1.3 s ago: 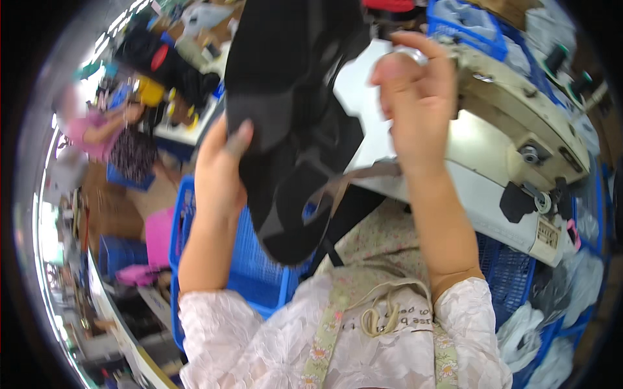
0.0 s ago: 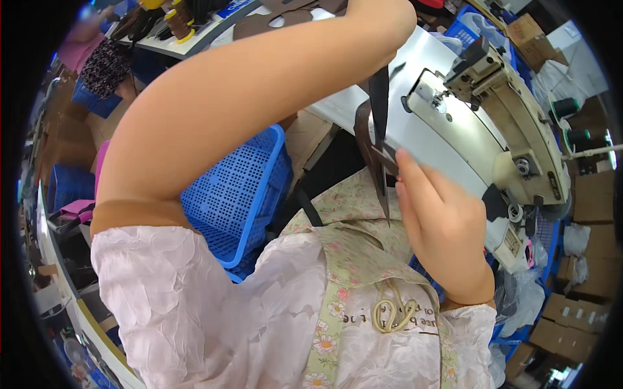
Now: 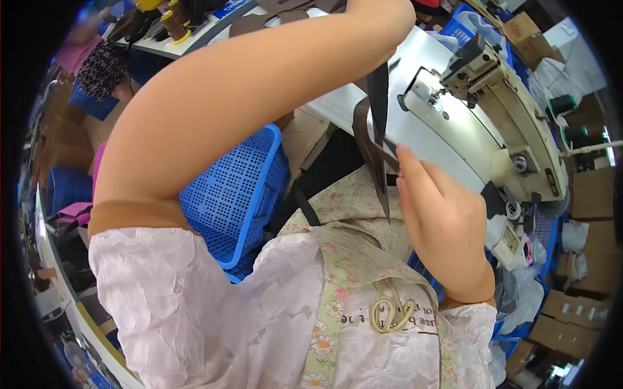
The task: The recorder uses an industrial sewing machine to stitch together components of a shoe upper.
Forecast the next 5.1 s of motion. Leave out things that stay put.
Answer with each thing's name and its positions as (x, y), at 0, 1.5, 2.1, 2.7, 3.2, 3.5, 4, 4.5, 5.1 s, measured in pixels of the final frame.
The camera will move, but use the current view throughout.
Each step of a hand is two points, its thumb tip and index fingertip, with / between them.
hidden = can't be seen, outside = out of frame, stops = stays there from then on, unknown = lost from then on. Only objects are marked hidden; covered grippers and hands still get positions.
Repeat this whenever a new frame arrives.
brown and black shoe upper: (377, 119) (399, 117) (403, 118) (407, 119) (399, 112) (381, 115) (377, 110) (394, 107) (392, 109)
orange-handled thread snips: (391, 159) (416, 139) (425, 125) (429, 126) (386, 184) (380, 185) (387, 131) (413, 115) (381, 249)
left hand: (395, 1)/outside outside outside/(433, 5) outside/(428, 3) outside/(420, 1) outside outside outside outside
right hand: (410, 192)/(404, 155) (434, 171)/(428, 146) (445, 164)/(441, 128) (444, 151)/(441, 129) (420, 214)/(407, 180) (407, 199)/(398, 160) (415, 161)/(401, 130) (430, 146)/(420, 118) (407, 248)/(396, 229)

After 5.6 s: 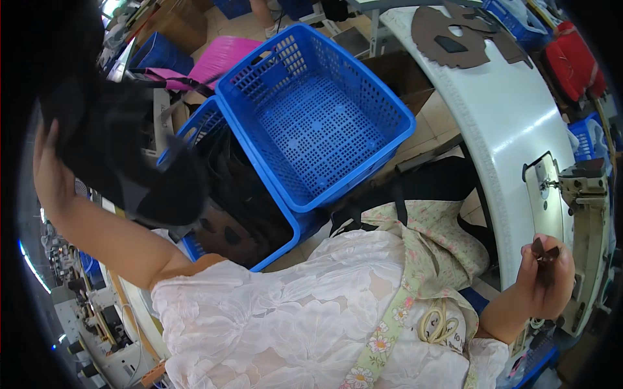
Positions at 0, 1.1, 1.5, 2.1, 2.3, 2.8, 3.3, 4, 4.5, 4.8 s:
orange-handled thread snips: (544, 261) (535, 230) (530, 248) (525, 292) (523, 336) (517, 343) stops
brown and black shoe upper: (472, 35) (525, 42) (540, 43) (584, 166) (582, 181) (584, 195) (587, 207) (584, 212) (592, 235) (589, 210)
small black fabric patch: hidden (533, 301) (533, 301) (533, 301) (533, 301) (533, 301) (535, 297) (537, 306) (544, 242) (504, 184)
left hand: (52, 127)/(52, 117) (465, 76)/(458, 39) outside/(462, 1) (464, 105)/(464, 78) (458, 119)/(460, 89) (464, 124)/(462, 94) (466, 131)/(467, 100) (467, 125)/(466, 110) (477, 145)/(474, 139) (479, 175)/(480, 169)
right hand: (529, 254)/(568, 254) (522, 237)/(535, 223) (519, 248)/(533, 241) (519, 288)/(529, 285) (518, 337)/(527, 335) (520, 304)/(512, 315) (520, 290)/(509, 308) (524, 299)/(512, 309) (509, 241)/(511, 251) (483, 200)/(486, 205)

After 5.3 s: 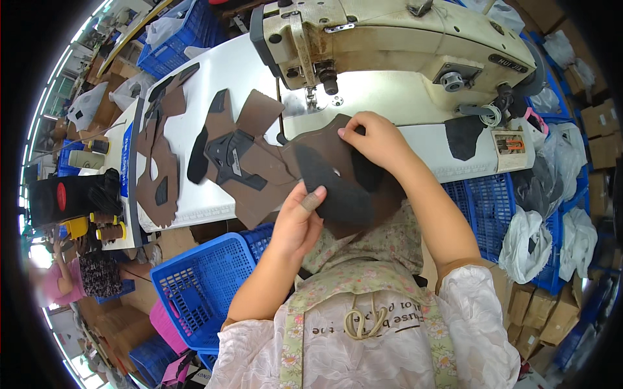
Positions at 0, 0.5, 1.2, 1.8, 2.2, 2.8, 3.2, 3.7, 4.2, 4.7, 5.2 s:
brown and black shoe upper: (277, 167) (290, 172) (299, 177) (299, 175) (300, 174) (301, 169) (302, 166) (300, 166) (300, 165) (300, 164) (307, 160)
small black fabric patch: (333, 190) (275, 141) (302, 125) (303, 124) (302, 122) (293, 118) stops
left hand: (317, 190)/(325, 173) (270, 131)/(274, 117) (299, 138)/(304, 119) (298, 137)/(305, 119) (295, 137)/(303, 118) (289, 129)/(297, 112) (289, 126)/(296, 109) (291, 130)/(302, 113) (292, 130)/(302, 112) (277, 140)/(299, 120) (278, 147)/(301, 120)
right hand: (339, 130)/(350, 130) (327, 158)/(335, 128) unknown

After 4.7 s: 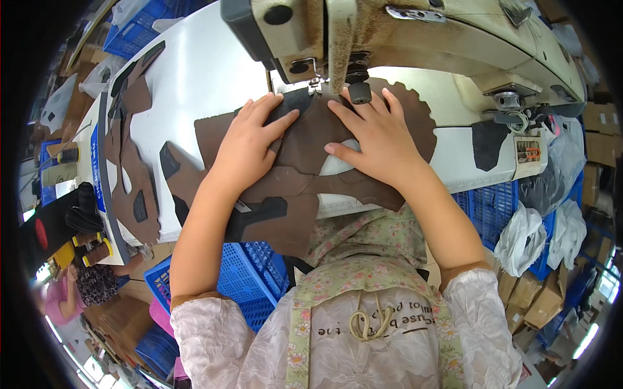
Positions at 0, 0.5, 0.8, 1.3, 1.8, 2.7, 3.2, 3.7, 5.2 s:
brown and black shoe upper: (300, 170) (307, 164) (314, 163) (321, 163) (328, 158) (335, 149) (338, 133) (336, 129) (334, 112)
small black fabric patch: (291, 110) (290, 111) (293, 111) (291, 105) (286, 102) (288, 101) (287, 99) (286, 100) (282, 97)
left hand: (268, 138)/(296, 112) (269, 147)/(298, 112) (286, 149)/(300, 122) (293, 145)/(302, 115) (304, 144)/(310, 114) (315, 138)/(323, 113) (303, 133)/(316, 115) (292, 135)/(308, 118) (324, 141)/(304, 114)
right hand: (331, 146)/(336, 109) (338, 139)/(339, 103) (334, 154)/(337, 117) (338, 138)/(339, 107) (346, 125)/(340, 102) (354, 139)/(346, 119) (365, 156)/(364, 132) (359, 163)/(351, 136) (352, 116)/(346, 90)

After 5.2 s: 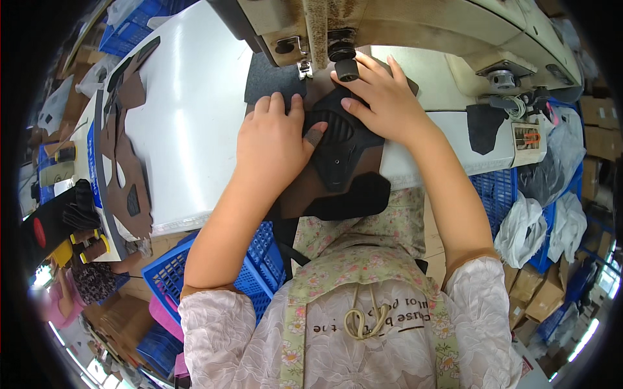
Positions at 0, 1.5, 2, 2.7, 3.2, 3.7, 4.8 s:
brown and black shoe upper: (326, 97) (325, 91) (328, 78) (321, 83) stops
small black fabric patch: (274, 84) (269, 72) (270, 78) (278, 87) (279, 85) stops
left hand: (316, 126)/(296, 100) (294, 103)/(287, 81) (289, 95)/(291, 80) (285, 104)/(277, 82) (280, 112)/(302, 97) (275, 110)/(297, 94) (274, 103)/(291, 92)
right hand: (345, 102)/(338, 76) (338, 110)/(344, 87) (309, 120)/(301, 110) (323, 130)/(306, 118) (322, 137)/(311, 126) (326, 136)/(309, 124) (332, 135)/(315, 116)

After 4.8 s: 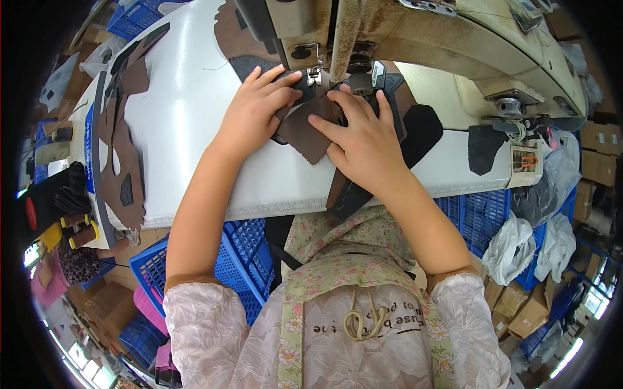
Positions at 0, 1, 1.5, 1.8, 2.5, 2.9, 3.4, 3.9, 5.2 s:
brown and black shoe upper: (323, 89) (320, 82) (321, 81) (321, 84) (302, 81) (306, 82) (301, 80) (302, 81) (302, 86)
small black fabric patch: (287, 83) (266, 55) (260, 53) (257, 55) (293, 101) stops
left hand: (278, 104)/(296, 95) (281, 84)/(295, 77) (280, 85)/(295, 75) (282, 90)/(297, 79) (288, 112)/(289, 92) (292, 111)/(296, 87) (292, 110)/(297, 85) (290, 119)/(293, 86) (278, 122)/(303, 96)
right hand: (333, 143)/(319, 122) (329, 122)/(310, 100) (325, 123)/(312, 102) (331, 119)/(315, 100) (347, 127)/(328, 103) (344, 131)/(330, 105) (342, 129)/(331, 104) (341, 126)/(336, 105) (331, 111)/(329, 108)

